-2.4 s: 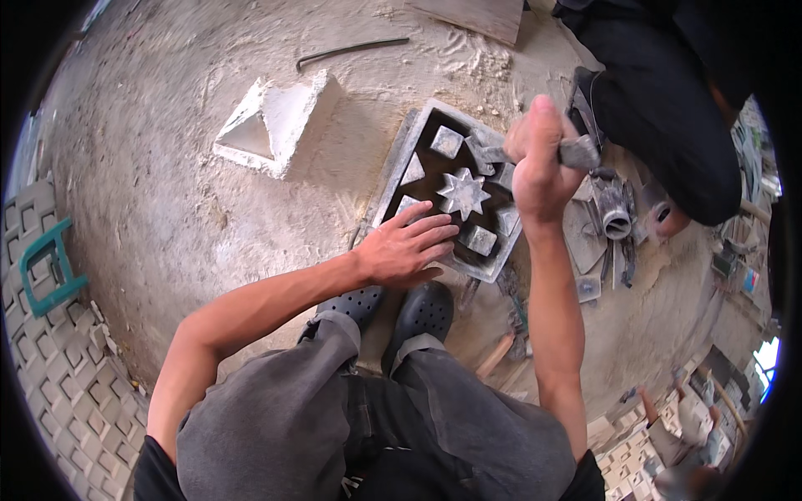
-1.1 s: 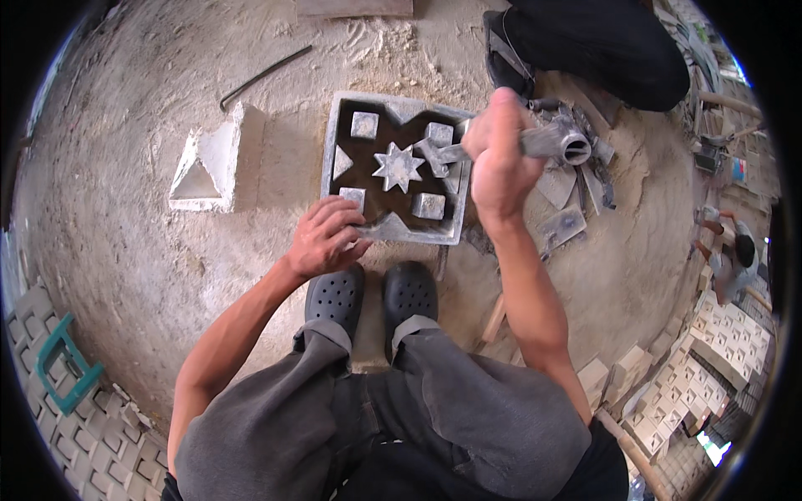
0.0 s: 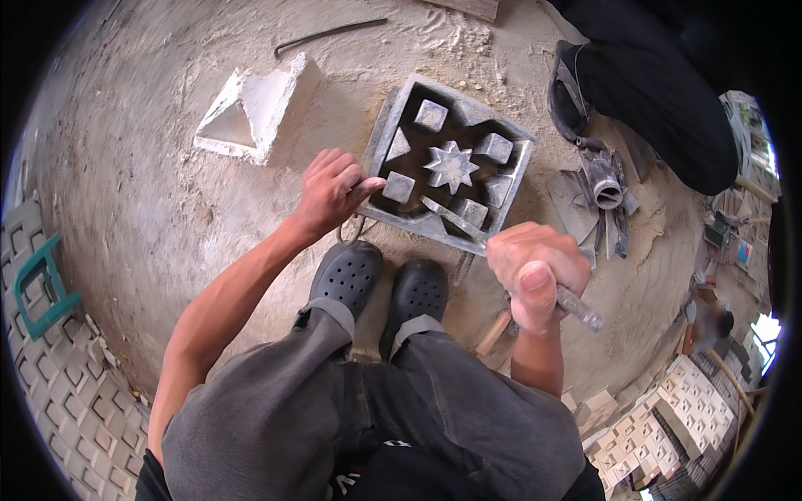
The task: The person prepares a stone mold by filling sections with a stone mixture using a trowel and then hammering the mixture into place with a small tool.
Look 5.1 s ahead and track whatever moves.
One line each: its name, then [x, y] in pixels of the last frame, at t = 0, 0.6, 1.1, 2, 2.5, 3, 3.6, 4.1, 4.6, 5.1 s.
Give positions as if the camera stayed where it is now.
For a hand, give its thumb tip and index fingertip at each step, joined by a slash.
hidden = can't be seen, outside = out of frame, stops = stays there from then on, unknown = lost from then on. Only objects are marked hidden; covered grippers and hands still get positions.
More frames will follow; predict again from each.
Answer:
long metal tamper with square head: [508, 257] [482, 238] [464, 259] [512, 246] [610, 342] [537, 266] [521, 260] stops
left hand: [381, 184]/[357, 184] [371, 169]/[356, 174] [375, 169]/[359, 171] [377, 154]/[373, 147] [398, 181]/[403, 153] unknown
right hand: [513, 263]/[523, 281] [532, 209]/[523, 251] [521, 234]/[504, 266] [528, 215]/[517, 249] [666, 335]/[636, 348] [560, 302]/[551, 299] [525, 299]/[512, 307] [516, 299]/[515, 311] [603, 255]/[610, 257] [600, 228]/[610, 228]

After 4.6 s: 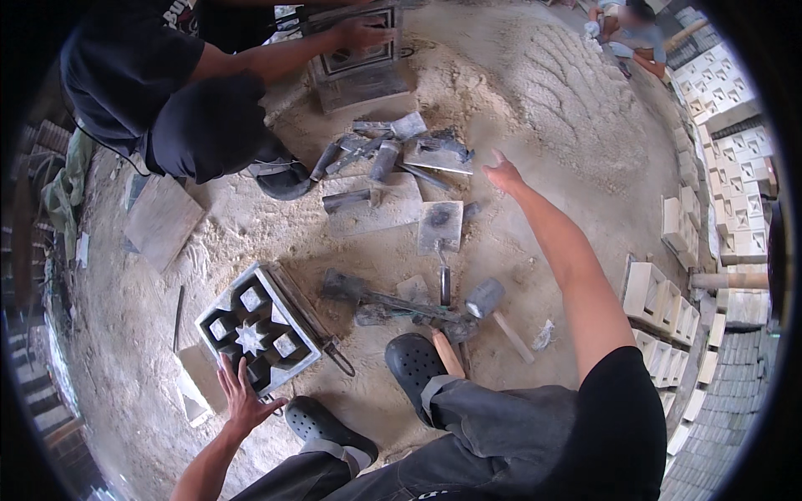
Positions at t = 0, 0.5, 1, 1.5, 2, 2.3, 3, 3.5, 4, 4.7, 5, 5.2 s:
rectangular float trowel with top handle: [440, 154] [440, 157] [433, 166] [399, 189] [407, 191] stops
square-bladed trowel with dark handle: [440, 232] [440, 232] [440, 232] [440, 232] [440, 232] [440, 232] [440, 232] [467, 199] [493, 196] [494, 218] [482, 190] [486, 166]
right hand: [481, 168]/[493, 155] [447, 160]/[457, 145] [438, 176]/[451, 165] [414, 186]/[417, 178] [453, 138]/[454, 144] [446, 145]/[449, 151] [441, 260]/[465, 276] [463, 254]/[470, 257] [513, 216]/[517, 227] [518, 232]/[528, 246] [491, 207]/[501, 225] [493, 180]/[504, 191]

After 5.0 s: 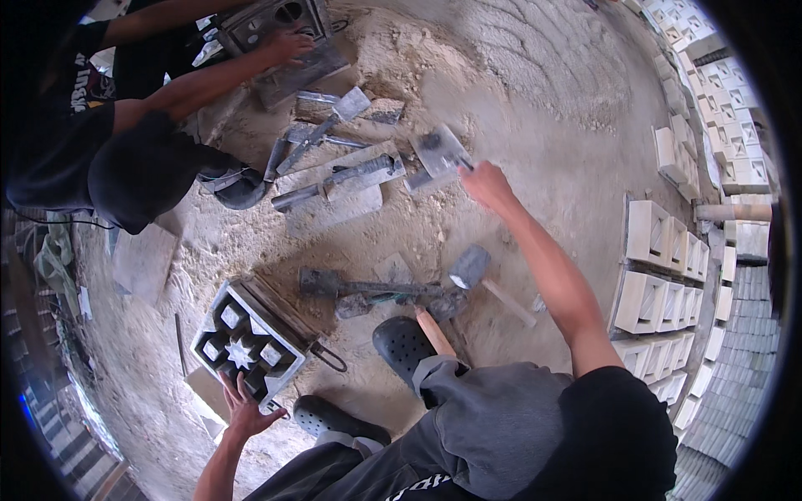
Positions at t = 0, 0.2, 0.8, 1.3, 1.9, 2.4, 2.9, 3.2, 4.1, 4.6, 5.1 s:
square-bladed trowel with dark handle: [441, 152] [440, 125] [462, 142] [479, 140] [479, 140] [479, 140] [479, 141] [480, 139] [446, 212] [436, 229] [446, 190]
short dark metal block: [420, 179] [420, 179] [420, 179] [420, 179] [403, 212] [304, 251] stops
left hand: [285, 415]/[234, 375] [283, 414]/[234, 374] [284, 386]/[253, 373] [442, 318]/[414, 292] [419, 330]/[392, 305] [430, 332]/[403, 307] [338, 358]/[327, 329] [330, 358]/[321, 331] unknown
right hand: [457, 167]/[473, 184] [454, 138]/[470, 147] [482, 177]/[490, 172] [459, 173]/[447, 146] [420, 221]/[421, 210] [345, 228]/[341, 221] [471, 205]/[487, 202] [477, 199]/[491, 198] [507, 232]/[512, 230] [494, 244]/[501, 230] [501, 201]/[513, 206]

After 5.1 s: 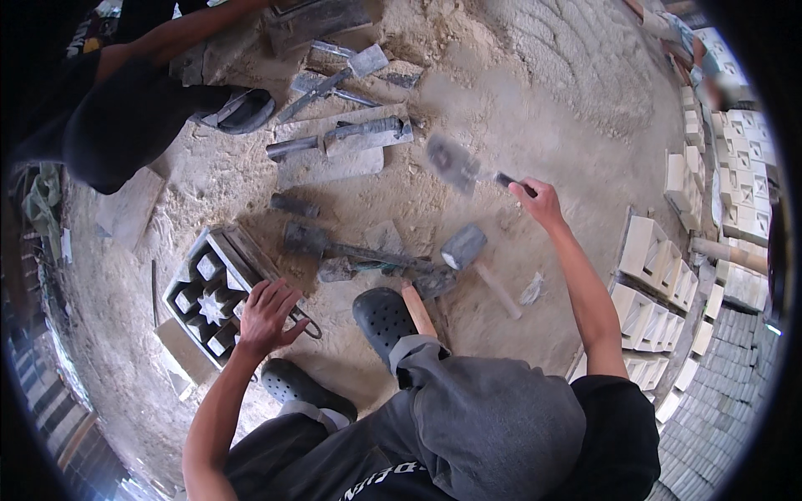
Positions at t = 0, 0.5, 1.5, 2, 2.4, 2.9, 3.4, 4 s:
square-bladed trowel with dark handle: [456, 165] [426, 220] [428, 186] [450, 150] [430, 228] [452, 156] [412, 217] [356, 224]
left hand: [306, 321]/[299, 294] [305, 322]/[298, 295] [305, 325]/[299, 298] [306, 323]/[300, 296] [305, 325]/[300, 298] [308, 323]/[301, 296] [330, 159]/[326, 121] [347, 130]/[334, 121]
right hand: [510, 187]/[520, 195] [474, 203]/[496, 204] [479, 191]/[504, 196] [498, 158]/[524, 165] [480, 209]/[501, 210] [502, 161]/[526, 169] [469, 232]/[493, 236] [412, 247]/[441, 251]

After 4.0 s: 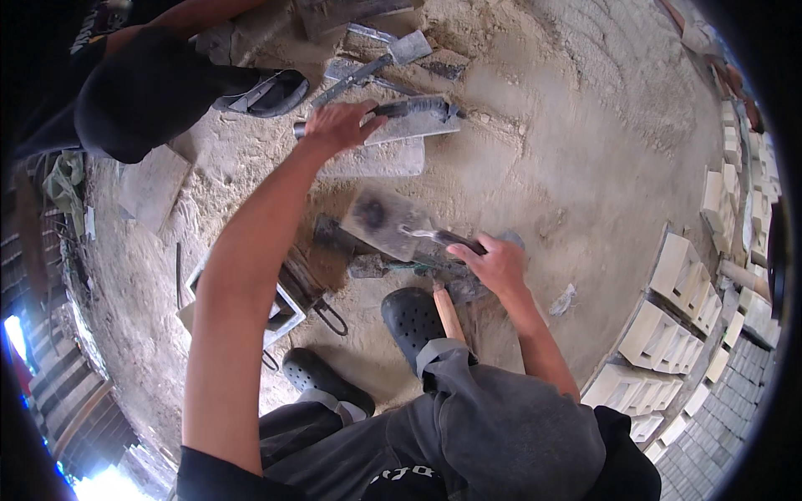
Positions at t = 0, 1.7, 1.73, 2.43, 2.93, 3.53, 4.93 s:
rectangular float trowel with top handle: [411, 116] [382, 73] [383, 73] [367, 89] [369, 96] stops
square-bladed trowel with dark handle: [391, 224] [445, 139] [451, 140] [383, 219] [516, 112] [534, 60] [508, 34]
large wide-bladed trowel: [366, 155] [357, 114] [358, 114] [335, 146] [349, 150] [339, 147] [339, 147]
left hand: [386, 120]/[371, 108] [371, 72]/[349, 75] [371, 73]/[350, 77] [343, 102]/[328, 91] [345, 117]/[329, 104] [297, 277]/[281, 235] [312, 321]/[308, 287]
right hand: [447, 249]/[477, 254] [475, 193]/[491, 204] [481, 193]/[497, 204] [441, 240]/[463, 235] [563, 141]/[581, 142] [560, 87]/[574, 89] [544, 64]/[542, 59]

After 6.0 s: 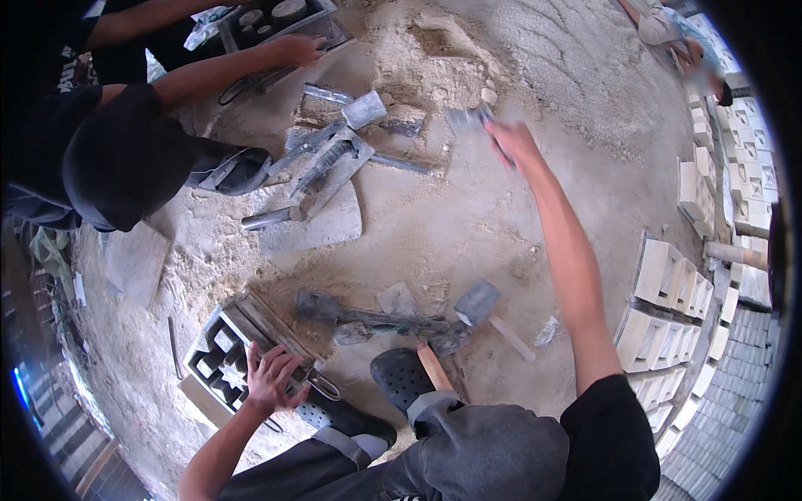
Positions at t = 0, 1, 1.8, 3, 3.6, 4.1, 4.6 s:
square-bladed trowel with dark handle: [470, 120] [494, 67] [515, 83] [507, 89] [504, 83] [495, 82] [563, 121]
right hand: [486, 121]/[488, 141] [499, 125]/[504, 105] [511, 142]/[518, 121] [516, 145]/[521, 125] [509, 143]/[513, 120] [495, 136]/[501, 114] [547, 158]/[556, 145]

